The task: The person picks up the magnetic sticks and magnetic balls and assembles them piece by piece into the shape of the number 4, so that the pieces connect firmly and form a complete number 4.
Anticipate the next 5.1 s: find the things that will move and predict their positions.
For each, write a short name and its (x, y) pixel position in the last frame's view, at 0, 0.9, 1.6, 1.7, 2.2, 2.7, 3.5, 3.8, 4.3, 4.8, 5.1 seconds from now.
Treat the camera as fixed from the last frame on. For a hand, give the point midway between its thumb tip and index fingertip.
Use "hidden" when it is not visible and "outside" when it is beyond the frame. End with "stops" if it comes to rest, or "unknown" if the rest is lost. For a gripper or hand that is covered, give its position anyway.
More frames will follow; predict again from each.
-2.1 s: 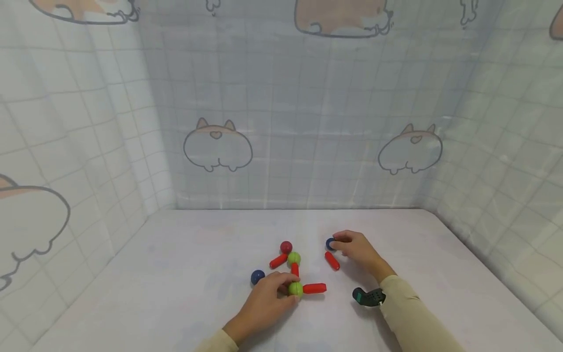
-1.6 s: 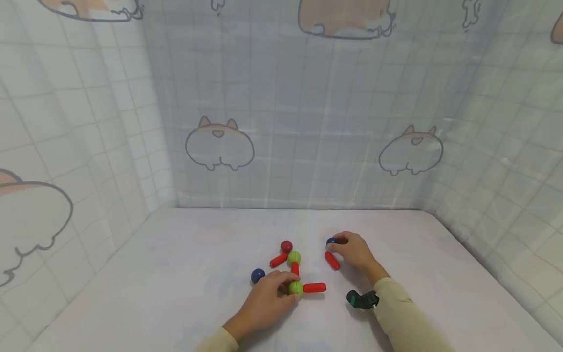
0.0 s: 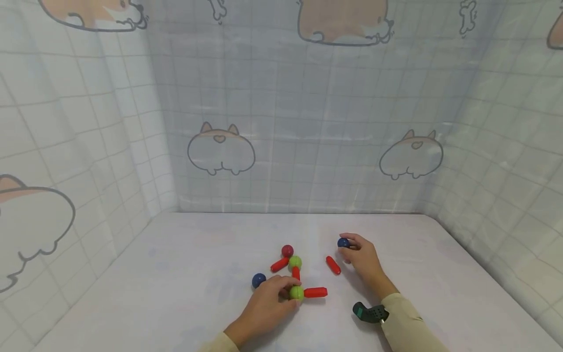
blue magnetic ball: (343, 243) (346, 251) (348, 269) (348, 269) (346, 275) (344, 278) (340, 287) (337, 289) stops
right hand: (334, 243) (335, 249) (337, 269) (337, 269) (338, 274) (334, 279) (328, 289) (325, 291) stops

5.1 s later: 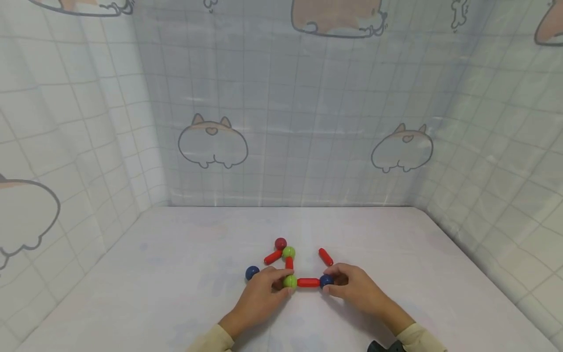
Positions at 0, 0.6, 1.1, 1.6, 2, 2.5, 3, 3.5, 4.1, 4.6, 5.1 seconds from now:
right hand: (315, 284) (317, 281) (325, 268) (322, 255) (315, 253) (313, 255) (313, 258) (314, 260) (319, 256) (323, 250) (325, 251)

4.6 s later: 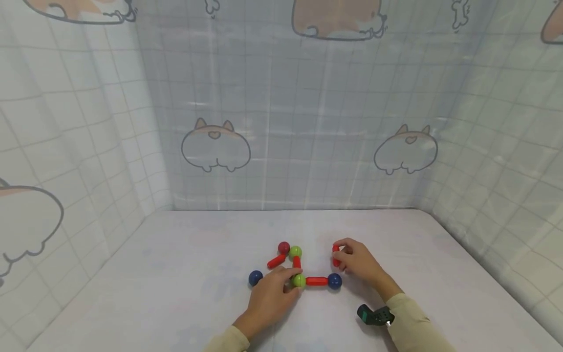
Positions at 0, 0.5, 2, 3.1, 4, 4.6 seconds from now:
red magnetic stick: (336, 256) (337, 258) (332, 258) (329, 266) stops
right hand: (327, 253) (329, 254) (324, 257) (321, 275) stops

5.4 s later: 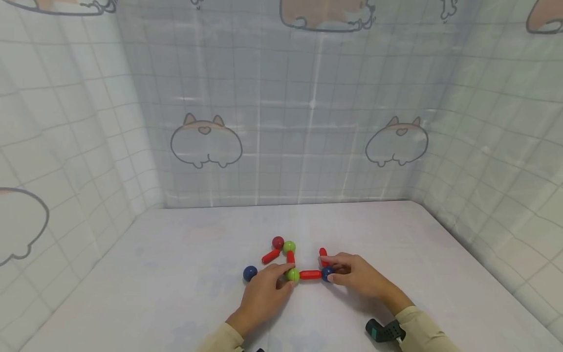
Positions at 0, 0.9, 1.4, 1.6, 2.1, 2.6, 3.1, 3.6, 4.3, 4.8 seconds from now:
blue magnetic ball: (250, 274) (250, 274) (250, 274) (251, 274) (251, 273) (252, 268) (254, 266) (256, 265) (259, 265) (268, 253)
left hand: (287, 278) (260, 257) (245, 260) (247, 266) (248, 274) (248, 270) (250, 268) (251, 266) (254, 265) (265, 253)

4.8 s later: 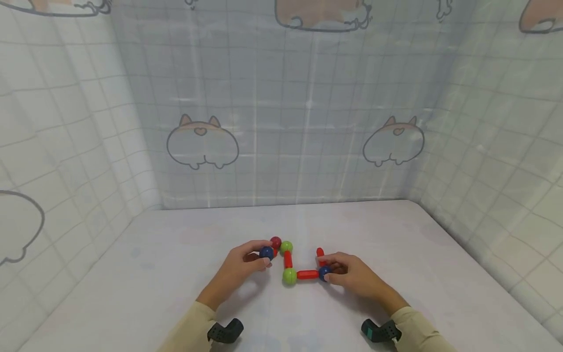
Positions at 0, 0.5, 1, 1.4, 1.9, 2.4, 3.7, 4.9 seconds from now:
blue magnetic ball: (266, 254) (289, 242) (304, 234) (310, 238) (313, 240) (316, 243) stops
left hand: (263, 255) (285, 242) (300, 236) (305, 240) (309, 243) (312, 246) (308, 246) (261, 258)

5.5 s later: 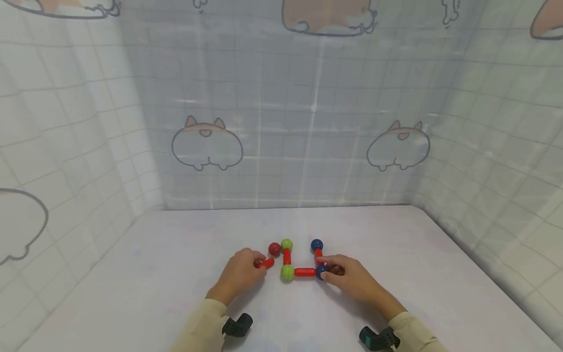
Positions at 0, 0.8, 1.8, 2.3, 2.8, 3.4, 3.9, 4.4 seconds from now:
red magnetic stick: (266, 264) (269, 263) (271, 261) (277, 266) (287, 264) (298, 270) (310, 286) (314, 287)
left hand: (257, 269) (259, 269) (263, 260) (271, 262) (281, 262) (293, 266) (307, 283) (311, 287)

